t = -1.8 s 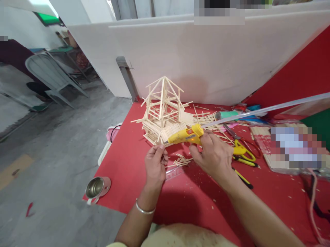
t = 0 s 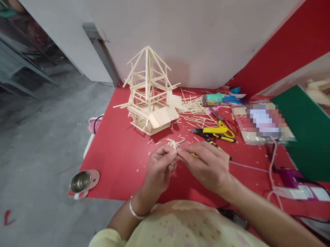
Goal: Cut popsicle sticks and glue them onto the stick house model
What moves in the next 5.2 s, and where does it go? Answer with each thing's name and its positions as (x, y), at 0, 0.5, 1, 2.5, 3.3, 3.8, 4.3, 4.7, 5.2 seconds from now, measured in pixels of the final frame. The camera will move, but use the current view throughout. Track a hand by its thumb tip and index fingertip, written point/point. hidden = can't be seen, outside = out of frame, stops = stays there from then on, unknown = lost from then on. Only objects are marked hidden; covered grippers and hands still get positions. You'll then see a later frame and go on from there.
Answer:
short wooden stick: (175, 146) (154, 138) (151, 128) (151, 125) stops
left hand: (174, 151)/(173, 158) (154, 141)/(155, 146) (149, 129)/(149, 134) stops
right hand: (182, 156)/(175, 153) (164, 150)/(157, 144) (158, 139)/(154, 133) (156, 133)/(153, 123) (157, 133)/(153, 123) (158, 130)/(147, 119) stops

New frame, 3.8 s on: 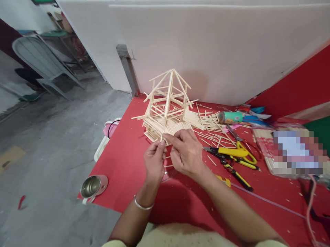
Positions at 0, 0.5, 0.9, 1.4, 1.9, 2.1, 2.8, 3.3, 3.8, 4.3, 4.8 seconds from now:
left hand: (164, 142)/(164, 147) (164, 141)/(164, 147) (163, 142)/(164, 147) (163, 142)/(163, 146) (160, 146)/(161, 151) (170, 158)/(170, 164) (193, 184)/(189, 192) (194, 183)/(188, 190) (199, 168)/(195, 176) (197, 168)/(195, 175) (191, 171)/(191, 170)
right hand: (174, 147)/(164, 134) (173, 147)/(164, 134) (173, 146)/(164, 134) (173, 147)/(164, 133) (195, 159)/(187, 145) (201, 174)/(193, 161) (218, 209)/(209, 199) (226, 218)/(215, 205) (230, 212)/(221, 198) (238, 223)/(241, 217) (230, 209)/(233, 203)

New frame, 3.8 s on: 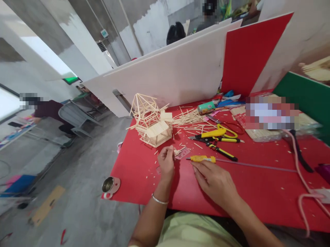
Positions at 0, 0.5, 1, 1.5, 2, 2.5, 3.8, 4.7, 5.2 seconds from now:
left hand: (172, 146)/(174, 155) (174, 149)/(176, 155) (175, 155)/(176, 155) (167, 151)/(170, 151) (155, 146)/(156, 146) (155, 146)/(157, 147) (154, 146)/(155, 147) (155, 146)/(155, 147) (158, 148)/(159, 147)
right hand: (198, 170)/(192, 164) (220, 185)/(226, 183) (216, 178)/(221, 175) (191, 152)/(192, 153) (181, 144)/(181, 143) (181, 143)/(184, 144) (174, 147)/(175, 147) (176, 146)/(176, 147) (181, 143)/(180, 144)

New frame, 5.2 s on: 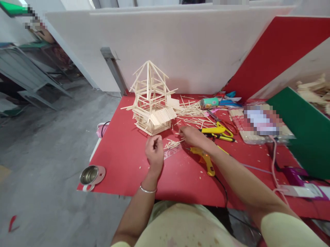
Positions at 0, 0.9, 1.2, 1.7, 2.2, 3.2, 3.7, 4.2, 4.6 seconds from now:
short wooden stick: (177, 132) (182, 127) (180, 121) (176, 112) (175, 111) (175, 111) (176, 111) (186, 138) hidden
left hand: (162, 139)/(162, 138) (185, 125)/(183, 130) (182, 121)/(181, 124) (176, 114)/(176, 117) (176, 113)/(175, 116) (177, 113)/(176, 113) (177, 113)/(176, 114) (186, 136)/(184, 133) (181, 149)/(184, 146)
right hand: (183, 135)/(181, 136) (187, 133)/(184, 129) (185, 126)/(183, 124) (180, 116)/(179, 116) (179, 116)/(177, 116) (180, 117)/(178, 116) (179, 116)/(177, 116) (193, 137)/(192, 140) (186, 146)/(184, 149)

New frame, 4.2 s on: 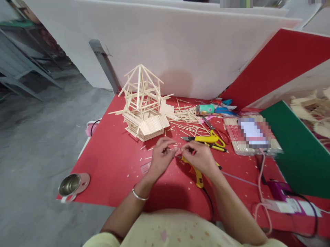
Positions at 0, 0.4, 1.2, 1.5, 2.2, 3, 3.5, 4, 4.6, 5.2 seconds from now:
short wooden stick: hidden hidden hidden hidden hidden (171, 146) (171, 141) (169, 140) (173, 129) (176, 137)
left hand: (178, 148)/(176, 144) (172, 159)/(175, 157) (137, 141)/(136, 140) (136, 141)/(136, 140) (133, 141)/(133, 139) (152, 148)/(152, 146) (165, 155)/(165, 155) (170, 142)/(169, 145) (176, 131)/(174, 135) (172, 134)/(173, 135)
right hand: (184, 149)/(183, 152) (177, 157)/(175, 160) (157, 149)/(157, 150) (147, 147)/(148, 147) (141, 146)/(141, 146) (174, 146)/(172, 147) (172, 143)/(173, 144) (174, 144)/(169, 143) (178, 137)/(176, 132) (183, 136)/(183, 142)

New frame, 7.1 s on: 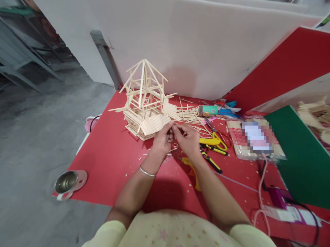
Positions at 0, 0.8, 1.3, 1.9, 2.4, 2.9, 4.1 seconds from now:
black and yellow cutting pliers: (209, 154) (209, 154) (209, 154) (208, 150) (224, 152) (213, 146) (210, 147)
short wooden stick: (171, 121) (173, 124) (180, 140) (191, 142) (194, 138) stops
left hand: (173, 121)/(174, 125) (176, 127)/(174, 129) (186, 144)/(182, 144) (197, 146)/(190, 144) (197, 141)/(192, 139) (201, 141)/(201, 142) (200, 142)/(200, 143)
right hand: (175, 127)/(172, 128) (178, 131)/(175, 132) (207, 154)/(205, 152) (209, 162)/(211, 146) (223, 163)/(214, 152) (213, 160)/(212, 141) (211, 160)/(208, 142)

